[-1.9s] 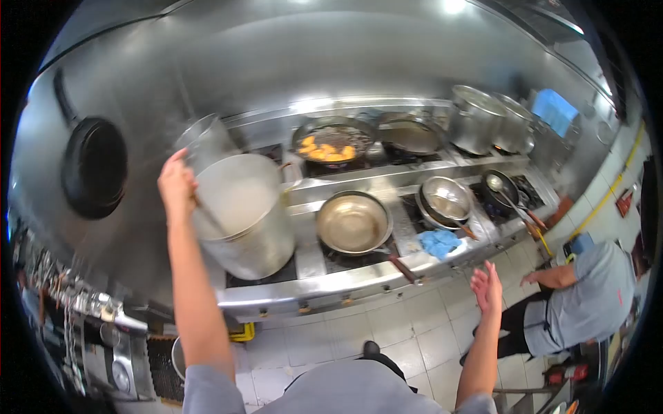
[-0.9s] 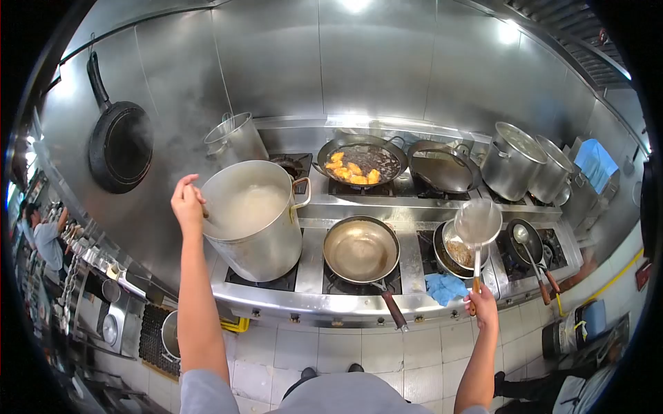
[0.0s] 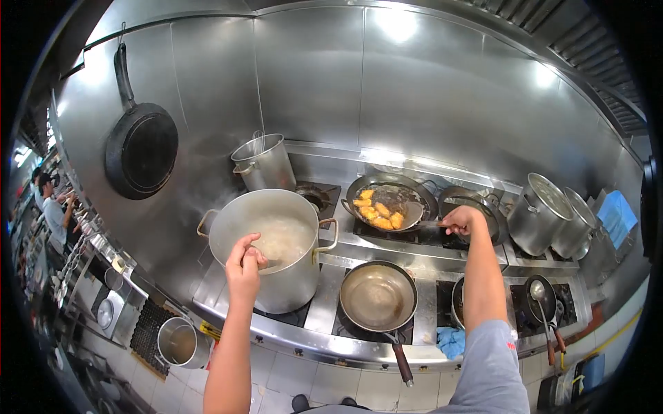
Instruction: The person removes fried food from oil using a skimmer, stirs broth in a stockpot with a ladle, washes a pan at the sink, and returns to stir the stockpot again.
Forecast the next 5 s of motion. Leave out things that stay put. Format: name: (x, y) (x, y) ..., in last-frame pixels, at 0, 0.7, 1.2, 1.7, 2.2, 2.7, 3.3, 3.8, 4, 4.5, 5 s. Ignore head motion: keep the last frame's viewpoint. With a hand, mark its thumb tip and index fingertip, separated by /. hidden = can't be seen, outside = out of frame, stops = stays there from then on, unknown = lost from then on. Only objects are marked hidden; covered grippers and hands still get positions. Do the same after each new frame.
metal skimmer with wooden handle: (410, 217) (386, 202) (400, 200) (402, 215) (397, 204) (396, 209) (425, 219) (482, 307) stops
long ladle with wooden handle: (269, 264) (269, 262) (265, 264) (268, 265) (260, 267) (259, 266) (259, 272) (261, 274) (261, 275) (263, 272) (287, 248)
left hand: (252, 249)/(259, 236) (253, 250)/(255, 239) (248, 254)/(250, 244) (250, 253)/(253, 243) (246, 254)/(249, 245) (249, 254)/(253, 244) (251, 259)/(255, 248) (254, 261)/(256, 248) (256, 261)/(259, 250) (248, 259)/(246, 246) (292, 246)/(296, 224)
right hand: (445, 221)/(442, 222) (387, 223)/(387, 226) (406, 225)/(404, 228) (422, 235)/(421, 236) (409, 230)/(406, 233) (414, 249)/(411, 246) (441, 277)/(438, 272) (490, 357)/(488, 354) (491, 348)/(486, 348) (390, 392)/(389, 392) (311, 327)/(313, 304)

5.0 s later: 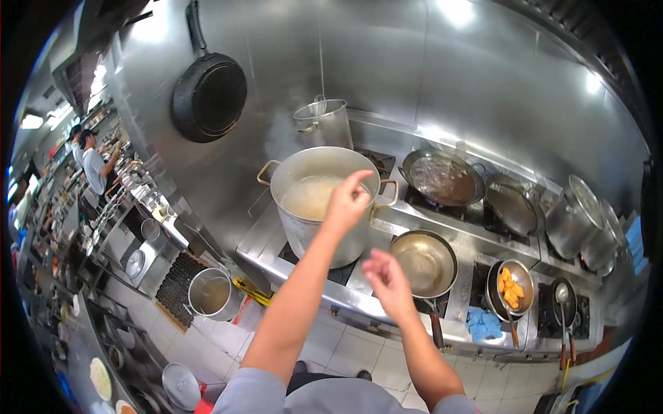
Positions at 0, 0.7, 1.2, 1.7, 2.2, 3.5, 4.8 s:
long ladle with wooden handle: (357, 195) (283, 188) (311, 200) (314, 198) (316, 197) (321, 201) (328, 204)
left hand: (363, 192)/(369, 173) (293, 148)/(281, 126) (232, 289)/(236, 284) unknown
right hand: (369, 273)/(374, 250) (280, 176)/(303, 138) (308, 163)/(318, 169) unknown

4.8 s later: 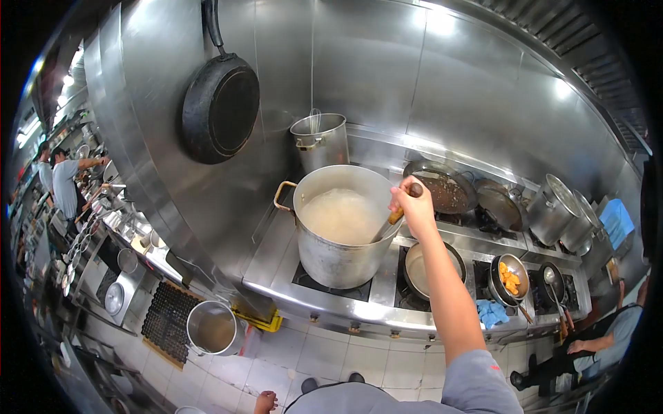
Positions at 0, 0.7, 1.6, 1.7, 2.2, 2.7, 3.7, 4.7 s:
long ladle with wooden handle: (384, 229) (352, 210) (393, 211) (400, 216) (339, 227) (354, 215) (341, 225) (350, 233)
left hand: (274, 393)/(274, 392) (277, 398)/(276, 397) (273, 400)/(273, 399) (273, 398)/(273, 398) (274, 391)/(273, 391) (277, 399)/(277, 398) (279, 389)/(278, 388) (278, 405)/(279, 405)
right hand: (393, 187)/(401, 192) (358, 196)/(366, 198) (402, 167)/(405, 171) (411, 171)/(415, 174) (354, 206)/(361, 205) (348, 199)/(356, 199) (353, 220)/(354, 218) (366, 210)/(363, 203)

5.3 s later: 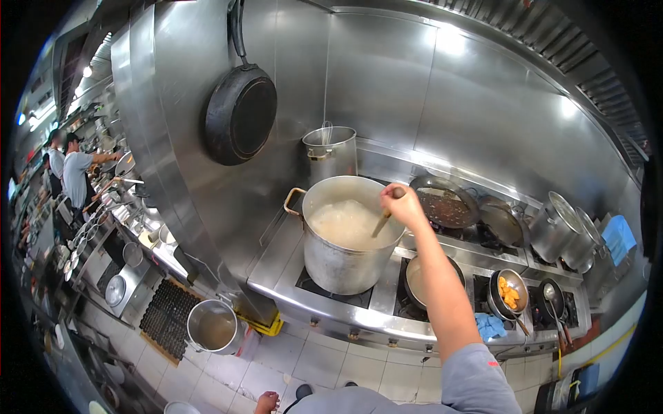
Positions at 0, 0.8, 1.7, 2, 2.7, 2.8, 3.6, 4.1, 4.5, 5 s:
long ladle with wooden handle: (380, 225) (387, 236) (384, 244) (388, 241) (400, 245) (399, 246) (395, 240) (400, 242) (404, 234) (387, 239)
left hand: (276, 393)/(275, 392) (264, 388)/(264, 387) (263, 387)/(263, 387) (260, 390)/(260, 390) (262, 387)/(262, 386) (265, 385)/(264, 384) (271, 401)/(272, 401) (273, 395)/(272, 394) (274, 394)/(274, 393) (271, 402)/(272, 402)
right hand: (384, 197)/(384, 194) (454, 252)/(452, 251) (435, 257)/(450, 248) (429, 208)/(429, 215) (453, 276)/(454, 278) (442, 283)/(446, 282) (465, 226)/(460, 231) (436, 280)/(442, 276) (445, 208)/(444, 217) (454, 235)/(447, 238)

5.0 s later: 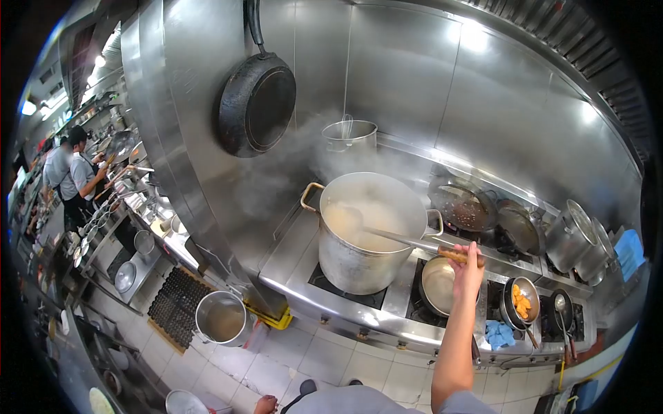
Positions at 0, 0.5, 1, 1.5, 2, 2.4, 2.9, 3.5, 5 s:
long ladle with wooden handle: (406, 241) (417, 241) (412, 231) (409, 241) (413, 242) (420, 245) (406, 244) (388, 242) (368, 235)
right hand: (475, 242)/(468, 244) (432, 288)/(440, 281) (416, 213)/(419, 213) (435, 212)/(434, 214) (466, 243)/(465, 244) (458, 290)/(460, 289) (415, 255)/(418, 250) (414, 221)/(412, 220) (381, 270)/(377, 267)

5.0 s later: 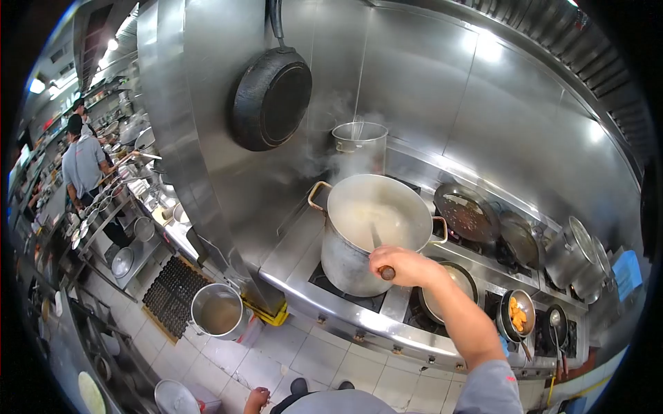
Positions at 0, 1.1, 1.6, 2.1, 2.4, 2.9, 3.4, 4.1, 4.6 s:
long ladle with wooden handle: (376, 238) (375, 226) (361, 205) (368, 228) (401, 231) (410, 229) (428, 228) (436, 221) (436, 241)
left hand: (268, 389)/(268, 388) (260, 397)/(260, 395) (258, 403)/(259, 402) (264, 395)/(263, 394) stops
right hand: (386, 273)/(383, 270) (379, 174)/(387, 182) (353, 189)/(367, 185) (398, 203)/(394, 200) (398, 195)/(405, 199) (437, 188)/(437, 198) (493, 210)/(489, 214) (490, 195)/(490, 204) (509, 200)/(504, 206)

